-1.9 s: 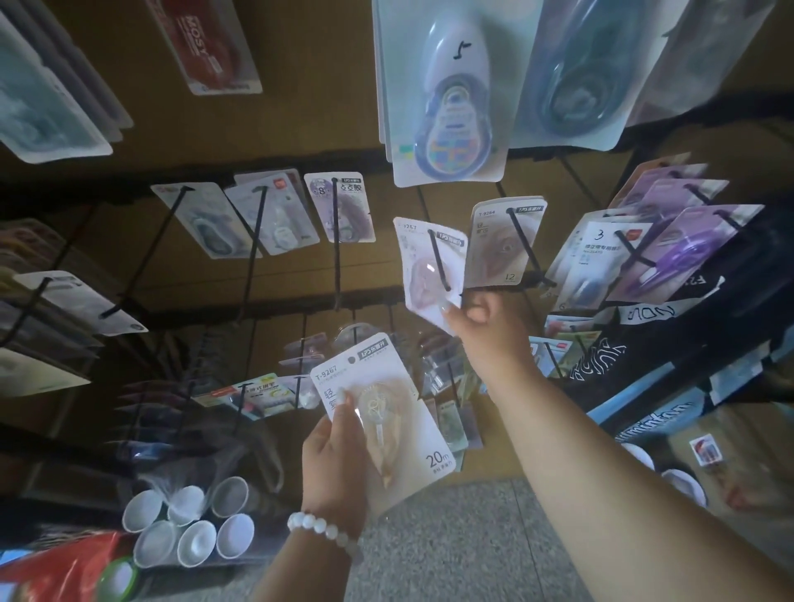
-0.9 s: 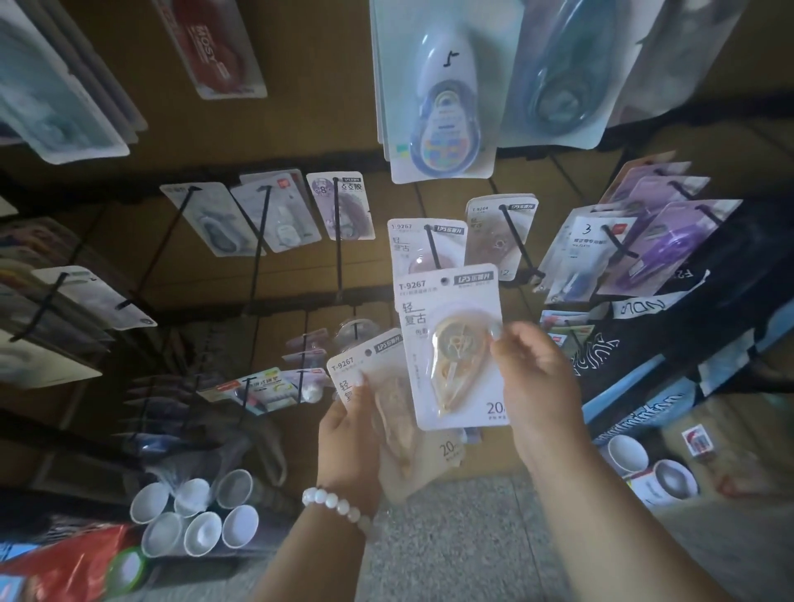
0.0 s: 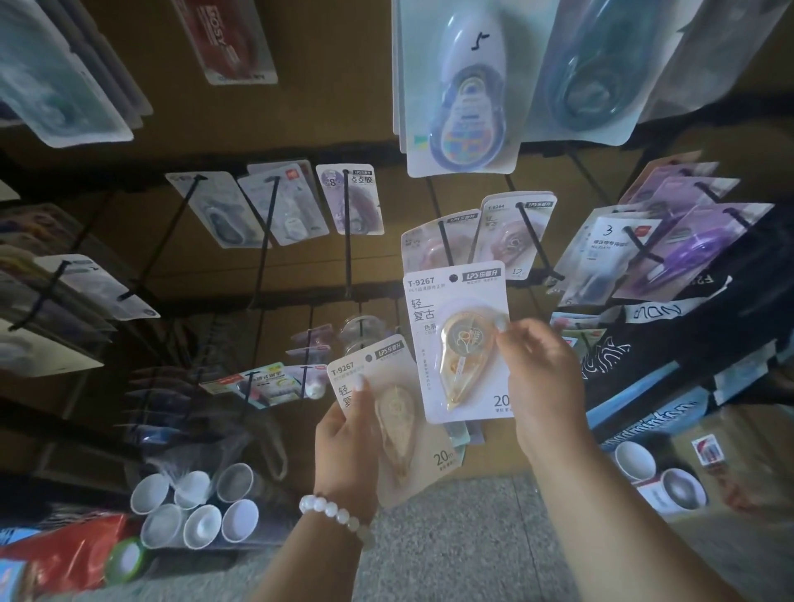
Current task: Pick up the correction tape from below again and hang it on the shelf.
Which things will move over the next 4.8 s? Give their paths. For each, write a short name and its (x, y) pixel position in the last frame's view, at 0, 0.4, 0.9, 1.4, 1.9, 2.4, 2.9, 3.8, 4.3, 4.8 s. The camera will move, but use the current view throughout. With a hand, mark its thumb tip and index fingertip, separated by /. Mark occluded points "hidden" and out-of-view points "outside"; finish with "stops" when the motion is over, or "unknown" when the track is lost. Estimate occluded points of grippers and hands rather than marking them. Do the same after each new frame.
yellow correction tape on white card: (462, 343) (463, 344) (458, 333) (442, 282) (459, 251) (459, 251) (459, 251) (459, 251) hidden hidden
yellow correction tape on white card: (395, 422) (393, 423) (395, 419) (391, 409) (427, 401) (464, 345) (455, 340) (457, 338) (439, 285) (439, 272)
left hand: (362, 375)/(394, 391) (360, 375)/(391, 390) (364, 371)/(391, 391) (360, 361)/(388, 382) (398, 352)/(430, 375) (437, 279)/(432, 315) (427, 281)/(436, 306) (426, 281)/(434, 306) (416, 241)/(419, 275) (412, 254)/(407, 271)
right hand: (498, 323)/(497, 349) (499, 324)/(498, 350) (491, 309)/(496, 343) (474, 260)/(470, 279) (456, 342)/(458, 352) (510, 300)/(512, 303) (498, 297)/(502, 298) (499, 293)/(500, 297) (484, 250)/(486, 250) (479, 266)/(484, 264)

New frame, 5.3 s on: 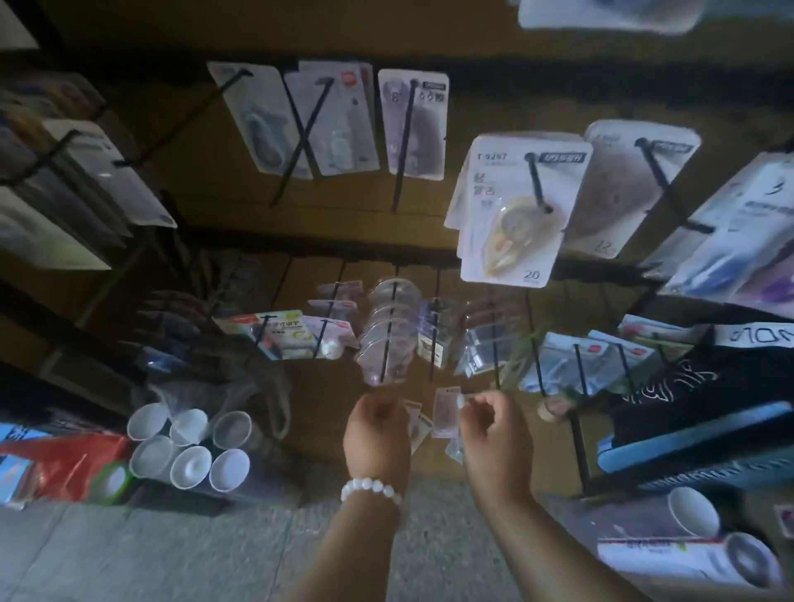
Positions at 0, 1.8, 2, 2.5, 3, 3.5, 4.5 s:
blue correction tape on white card: (416, 427) (399, 427) (396, 430) (399, 466) (426, 455) (545, 355) (524, 267)
pink correction tape on white card: hidden (420, 441) (419, 444) (425, 484) (422, 452) (417, 401) (414, 371)
left hand: (398, 401)/(401, 405) (386, 439)/(382, 433) (396, 428)/(389, 437) (403, 471)/(404, 467) (444, 508)/(440, 453) (384, 361)/(422, 377) (384, 305)/(417, 323)
right hand: (464, 400)/(469, 401) (407, 447)/(412, 440) (408, 451)/(405, 444) (410, 468)/(420, 451) (431, 446)/(441, 444) (544, 352)/(551, 332) (526, 256)/(525, 267)

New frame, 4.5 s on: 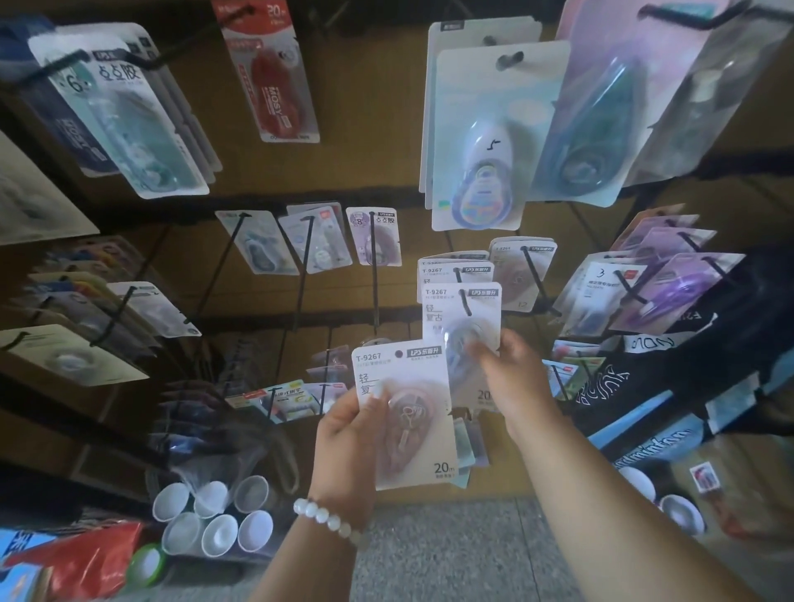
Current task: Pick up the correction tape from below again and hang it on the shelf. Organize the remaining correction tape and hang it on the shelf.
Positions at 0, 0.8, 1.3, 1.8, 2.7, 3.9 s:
blue correction tape on white card: (465, 343) (466, 279) (466, 279) (466, 279) (466, 279) hidden
pink correction tape on white card: (404, 415) (454, 381) (462, 380) (454, 342) (451, 318) (444, 250)
left hand: (382, 384)/(405, 393) (437, 341)/(457, 357) (449, 340)/(468, 351) (443, 308)/(444, 328) (437, 296)/(427, 310) (435, 466)/(438, 473)
right hand: (466, 332)/(468, 336) (511, 331)/(499, 339) (499, 333)/(500, 346) (487, 303)/(487, 312) (483, 295)/(490, 304) (485, 465)/(497, 470)

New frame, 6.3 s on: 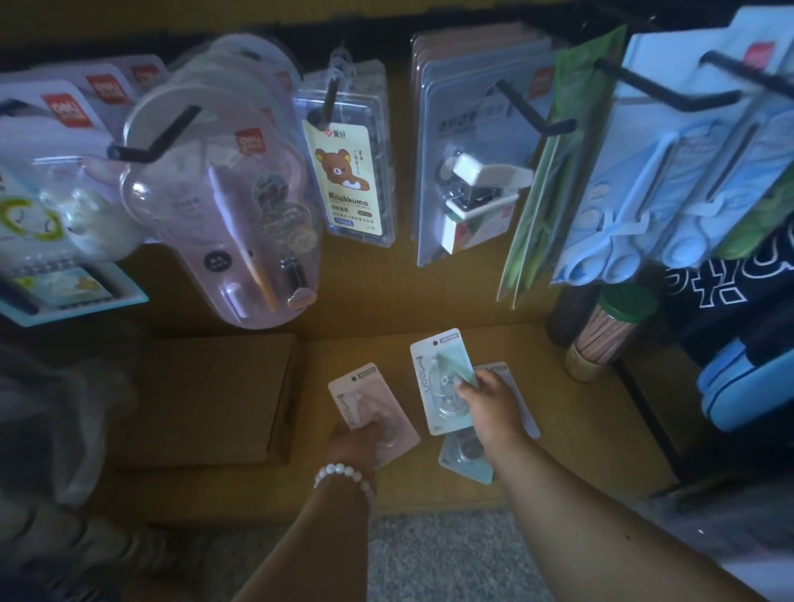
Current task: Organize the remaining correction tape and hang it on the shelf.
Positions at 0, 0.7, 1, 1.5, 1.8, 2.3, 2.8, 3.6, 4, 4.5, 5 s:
pastel pink correction tape pack: (373, 413) (358, 422) (349, 427) (328, 434) (329, 422) (344, 421) (351, 434) (349, 435) (328, 443) (338, 436) (268, 457)
pastel green correction tape pack: (445, 381) (401, 427) (395, 434) (376, 440) (367, 425) hidden hidden hidden hidden (358, 428) (294, 450)
pastel purple correction tape pack: hidden (456, 397) (451, 393) (438, 384) (391, 401) (388, 418) (397, 444) (395, 445) (377, 453) (376, 454) (329, 519)
pastel purple correction tape pack: (514, 397) (514, 397) (514, 397) (514, 397) (514, 397) (514, 397) (498, 401) (461, 419) (456, 404) (412, 417) (485, 401)
pastel green correction tape pack: (466, 454) (466, 454) (466, 454) (466, 454) (466, 454) (466, 454) (466, 454) (492, 424) (481, 408) (427, 499) hidden
left hand: (384, 420)/(371, 421) (402, 422)/(388, 424) (393, 429)/(381, 434) (377, 430)/(364, 443) (362, 424)/(364, 429) (396, 411)/(390, 417) (402, 439)/(392, 432) (404, 437)/(388, 431) (382, 447)/(372, 439) (391, 439)/(375, 438) (404, 503)/(397, 457)
right hand: (453, 377)/(454, 379) (453, 429)/(489, 402) (442, 417)/(488, 387) (421, 410)/(457, 384) (388, 430)/(399, 389) (411, 394)/(413, 383) (498, 407)/(530, 414) (445, 431)/(485, 443) (445, 418)/(456, 414) (404, 424)/(411, 411) (470, 424)/(453, 417)

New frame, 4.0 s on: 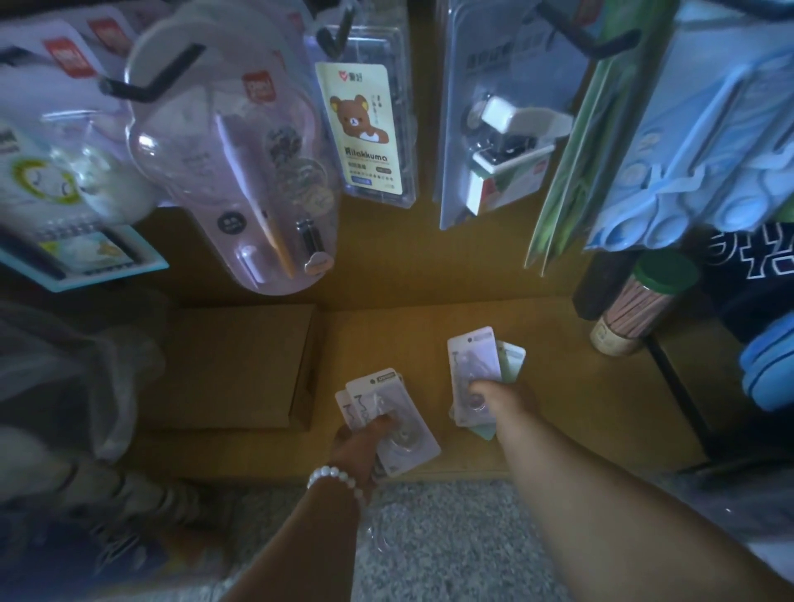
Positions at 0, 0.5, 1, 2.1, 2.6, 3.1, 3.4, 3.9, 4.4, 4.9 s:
pastel pink correction tape pack: (347, 411) (357, 404) (274, 418) hidden hidden hidden hidden hidden hidden hidden
pastel green correction tape pack: hidden (377, 396) (319, 416) hidden hidden hidden hidden hidden hidden hidden
pastel purple correction tape pack: (396, 422) (396, 423) (360, 480) hidden hidden hidden hidden hidden hidden hidden
pastel purple correction tape pack: (476, 376) (431, 387) hidden hidden hidden hidden hidden hidden hidden hidden
pastel green correction tape pack: (504, 379) (430, 506) hidden hidden hidden hidden hidden hidden hidden hidden
left hand: (401, 416)/(391, 408) (410, 408)/(394, 407) (424, 471)/(417, 424) unknown
right hand: (464, 389)/(477, 386) (423, 394)/(430, 381) (497, 391)/(477, 385) unknown

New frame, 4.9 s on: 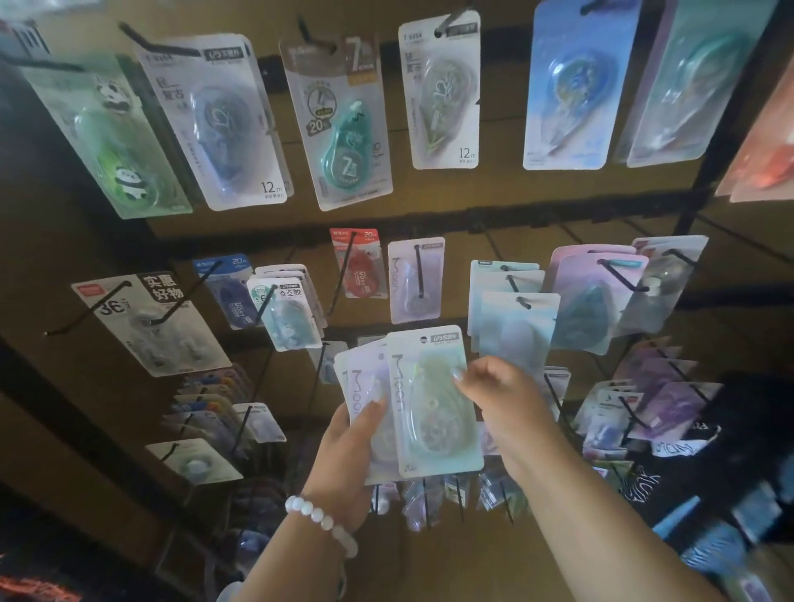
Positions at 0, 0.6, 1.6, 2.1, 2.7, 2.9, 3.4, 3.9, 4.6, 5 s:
pastel green correction tape pack: hidden hidden hidden hidden (378, 405) (368, 403) (384, 398) (384, 396) (355, 416) (392, 415)
pastel purple correction tape pack: (368, 407) (367, 421) (379, 419) (444, 426) (445, 416) (431, 400) (432, 351) (429, 347) (416, 314) (418, 296)
pastel green correction tape pack: (434, 401) (436, 356) (430, 298) (423, 287) (423, 287) (423, 287) (423, 287) (423, 287) hidden hidden
left hand: (385, 398)/(390, 390) (365, 400)/(375, 395) (372, 403)/(370, 394) (433, 403)/(421, 395) (379, 401)/(398, 404) (362, 397)/(380, 400) (364, 384)/(384, 384) (362, 384)/(382, 380) (330, 401)/(345, 399) (367, 400)/(384, 404)
right hand: (451, 365)/(458, 386) (457, 321)/(462, 334) (431, 314)/(442, 319) (442, 383)/(453, 404) (454, 376)/(462, 398) (447, 361)/(458, 385) (455, 318)/(460, 334) (451, 310)/(456, 326) (445, 304)/(448, 319) (403, 384)/(422, 410)

